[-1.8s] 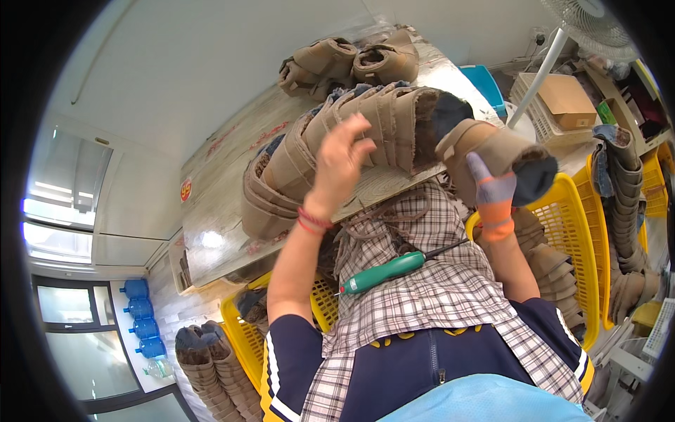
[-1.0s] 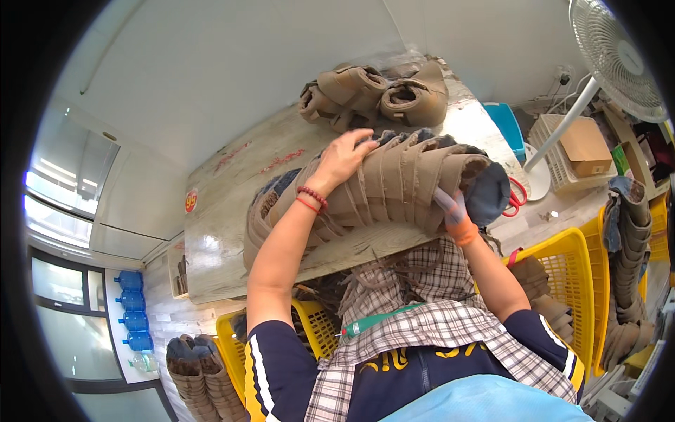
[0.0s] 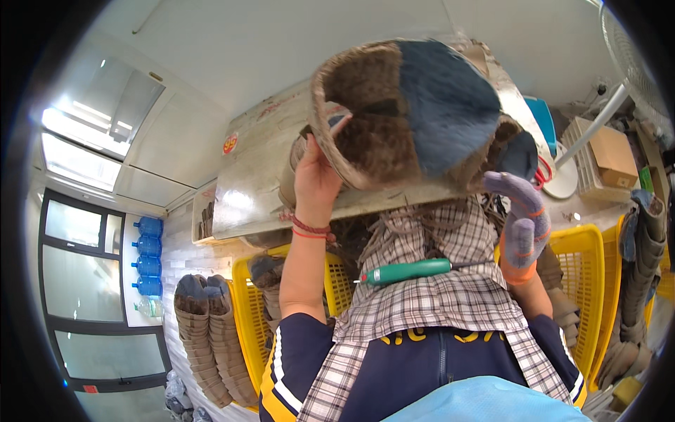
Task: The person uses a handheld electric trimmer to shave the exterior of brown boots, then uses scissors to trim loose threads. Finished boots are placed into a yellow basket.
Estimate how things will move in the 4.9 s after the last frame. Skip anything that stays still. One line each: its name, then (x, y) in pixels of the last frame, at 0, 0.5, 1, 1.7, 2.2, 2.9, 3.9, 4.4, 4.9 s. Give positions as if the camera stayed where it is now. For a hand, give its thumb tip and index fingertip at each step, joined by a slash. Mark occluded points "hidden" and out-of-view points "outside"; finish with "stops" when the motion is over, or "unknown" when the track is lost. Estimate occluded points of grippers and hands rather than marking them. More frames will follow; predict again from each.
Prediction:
long stack of brown boot uppers: (297, 169) (297, 169) (297, 169) (374, 139) (352, 139) (306, 169) (317, 329) (318, 323) hidden
brown boot upper: (401, 114) (463, 182) (533, 198) (526, 151) (513, 136) (513, 117) (303, 276) (296, 279) hidden
left hand: (307, 140)/(327, 118) (382, 176)/(400, 161) (417, 102)/(410, 89) (310, 123)/(301, 114) (273, 183)/(283, 175) (275, 204)/(284, 189) (343, 395)/(349, 395) (319, 380)/(314, 384) (422, 246)/(418, 246)
right hand: (519, 221)/(507, 178) (464, 231)/(479, 211) (509, 177)/(512, 170) (522, 149)/(520, 132) (496, 122)/(494, 105) (499, 95)/(486, 85) (321, 303)/(330, 294) (327, 280)/(326, 265) (527, 318)/(530, 322)

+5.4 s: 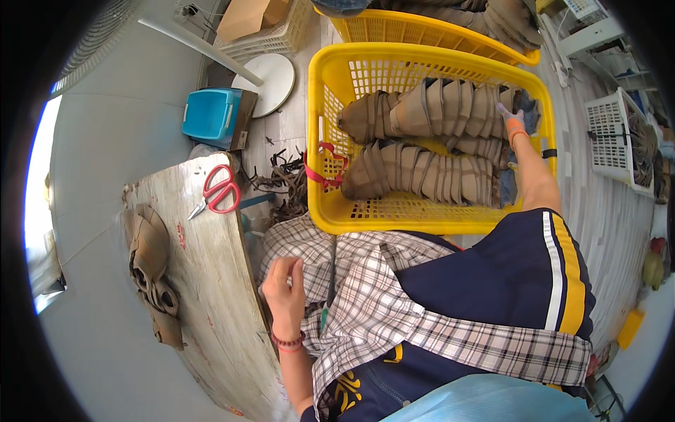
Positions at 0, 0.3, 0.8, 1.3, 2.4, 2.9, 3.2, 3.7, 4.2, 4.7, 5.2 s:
green electric trimmer: (324, 319) (324, 319) (324, 319) (324, 319) (324, 319) (324, 319) (324, 319) (324, 319) (324, 319) (332, 316) (232, 321)
shorter stack of brown boot uppers: (443, 111) (441, 109) (424, 124) (415, 137) (424, 147) (430, 110) (273, 123) (195, 308) (201, 303) stops
brown boot upper: hidden hidden hidden hidden hidden hidden hidden (239, 375) (250, 366) (253, 398) (253, 391)
red-handled scissors: (216, 193) (216, 193) (216, 193) (216, 193) (216, 193) (216, 193) (216, 193) (216, 193) (208, 201) (212, 221) (212, 221)
left hand: (299, 262)/(297, 262) (316, 202)/(318, 205) (334, 170)/(335, 164) (373, 173)/(367, 155) (371, 144)/(359, 126) (372, 124)/(353, 93) (209, 249)/(172, 237) (235, 368)/(226, 372) (257, 368)/(254, 362) (269, 399)/(264, 397) (270, 406)/(260, 402)
right hand: (500, 105)/(519, 106) (495, 101)/(510, 99) (466, 132)/(457, 132) (464, 154)/(449, 159) (447, 162)/(432, 159) (516, 138)/(497, 118) (417, 91)/(390, 74) (177, 271)/(182, 263) (214, 191)/(207, 185) (337, 306)/(328, 302) (254, 315)/(232, 295)

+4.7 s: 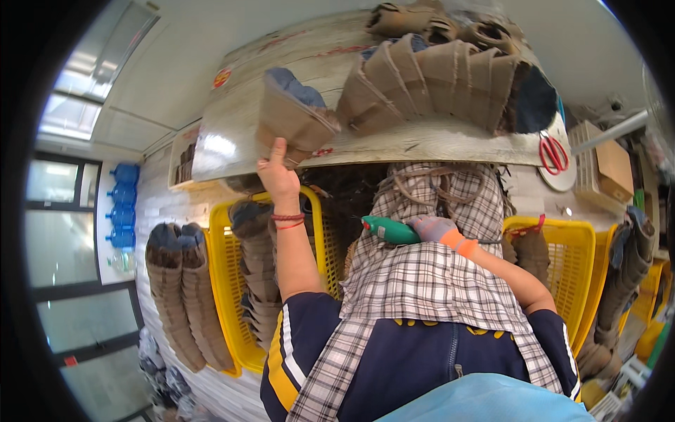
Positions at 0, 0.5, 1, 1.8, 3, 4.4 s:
green electric trimmer: (399, 230) (507, 172) (551, 199) (558, 207) (578, 172) (492, 182)
brown boot upper: (295, 118) (333, 128) (393, 132) (392, 108) (383, 84) (279, 80)
left hand: (279, 141)/(274, 130) (271, 143)/(282, 128) (337, 128)/(355, 119) (335, 136)/(350, 108) (397, 166)/(416, 147) (346, 116)/(337, 104)
right hand: (416, 238)/(412, 224) (493, 183)/(507, 159) (508, 201)/(530, 175) (486, 201)/(509, 168) (482, 174)/(485, 159) (501, 194)/(502, 188)

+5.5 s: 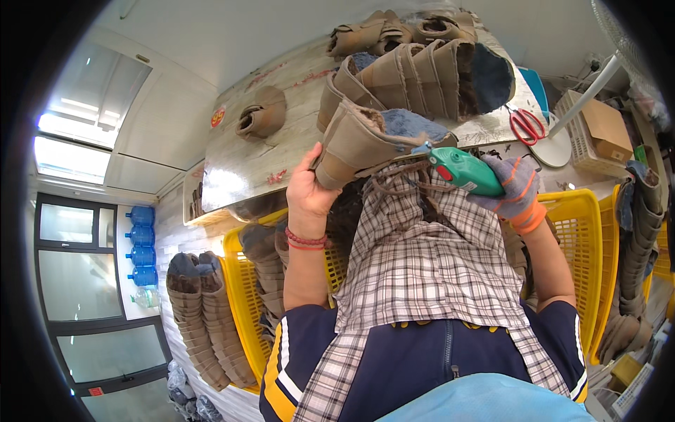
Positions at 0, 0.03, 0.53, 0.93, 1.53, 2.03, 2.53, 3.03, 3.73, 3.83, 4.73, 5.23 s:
green electric trimmer: (466, 171) (463, 171) (442, 165) (434, 148) (453, 127) (485, 172) (493, 176) (493, 183) (482, 150) (470, 144) (465, 166) (442, 173)
brown boot upper: (369, 142) (368, 143) (345, 116) (347, 115) (366, 121) (223, 113) (249, 99) stops
brown boot upper: (333, 100) (333, 100) (333, 100) (333, 100) (333, 100) (333, 100) (333, 100) (333, 100) (266, 117) (252, 128) (353, 142) (345, 148)
left hand: (314, 145)/(330, 134) (314, 145)/(331, 135) (319, 161)/(317, 132) (363, 169)/(360, 149) (373, 201)/(379, 179) (235, 143)/(229, 139) (286, 115)/(280, 110) (347, 198)/(345, 188) (252, 134)/(252, 124) (226, 150)/(233, 136) (295, 153)/(314, 140) (287, 163)/(302, 147)
right hand: (473, 197)/(486, 158) (470, 197)/(484, 158) (445, 198)/(458, 160) (435, 183)/(449, 152) (458, 154)/(461, 150) (487, 190)/(490, 189) (495, 196)/(498, 196) (496, 201)/(499, 202) (484, 173)/(489, 162) (473, 170)/(480, 152) (472, 192)/(485, 154) (450, 198)/(461, 155)

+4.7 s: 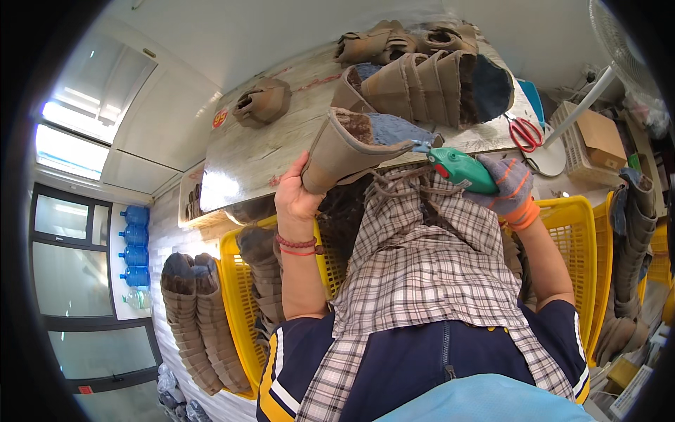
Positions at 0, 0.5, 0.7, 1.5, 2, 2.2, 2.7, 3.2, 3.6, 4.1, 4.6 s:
green electric trimmer: (463, 170) (441, 175) (431, 175) (423, 145) (437, 136) (457, 138) (485, 169) (490, 170) (498, 169) (472, 150) (471, 168)
brown boot upper: (359, 145) (352, 150) (335, 142) (325, 115) (366, 144) (355, 159) (245, 97) (261, 97) stops
brown boot upper: (353, 90) (353, 90) (353, 90) (353, 90) (353, 90) (353, 90) (353, 90) (353, 90) (353, 90) (297, 127) (359, 150)
left hand: (301, 154)/(320, 142) (294, 162)/(310, 148) (282, 172)/(294, 149) (362, 180)/(361, 162) (368, 214)/(378, 191) (341, 222)/(342, 198) (239, 115)/(230, 105) (230, 95)/(210, 93) (325, 125)/(325, 125) (269, 137)/(277, 125) (303, 153)/(320, 141)
right hand: (469, 195)/(481, 158) (449, 199)/(459, 158) (438, 203)/(448, 160) (428, 180)/(437, 149) (450, 157)/(447, 158) (466, 159)/(465, 159) (491, 192)/(492, 191) (498, 195)/(500, 196) (504, 193)/(504, 191) (473, 175)/(483, 157) (474, 188)/(489, 153)

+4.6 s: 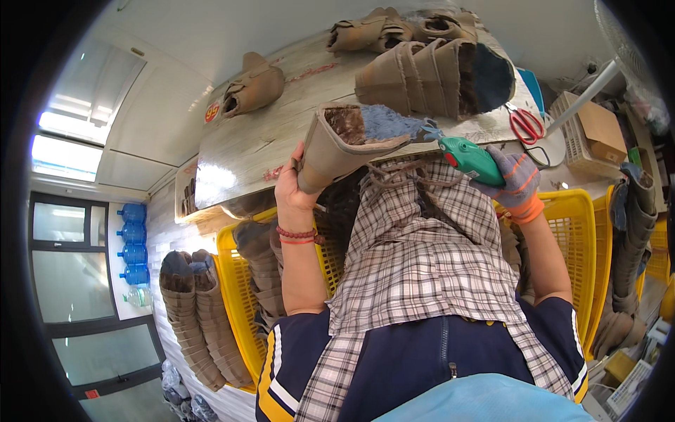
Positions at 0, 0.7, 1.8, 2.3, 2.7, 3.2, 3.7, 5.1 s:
green electric trimmer: (471, 160) (476, 173) (471, 173) (465, 174) (458, 174) (437, 165) (443, 168) (436, 130)
brown boot upper: (353, 142) (365, 151) (363, 155) (368, 155) (368, 152) (332, 126) (330, 127) (362, 127)
left hand: (295, 145)/(312, 133) (312, 147)/(328, 138) (309, 156)/(322, 147) (316, 154)/(327, 146) (310, 156)/(325, 145) (297, 166)/(304, 140) (295, 165)/(302, 138) (376, 186)/(392, 168)
right hand: (475, 181)/(491, 145) (480, 197)/(491, 158) (477, 194)/(488, 158) (472, 198)/(482, 159) (464, 197)/(475, 157) (440, 198)/(452, 153) (448, 198)/(458, 158) (439, 153)/(444, 144)

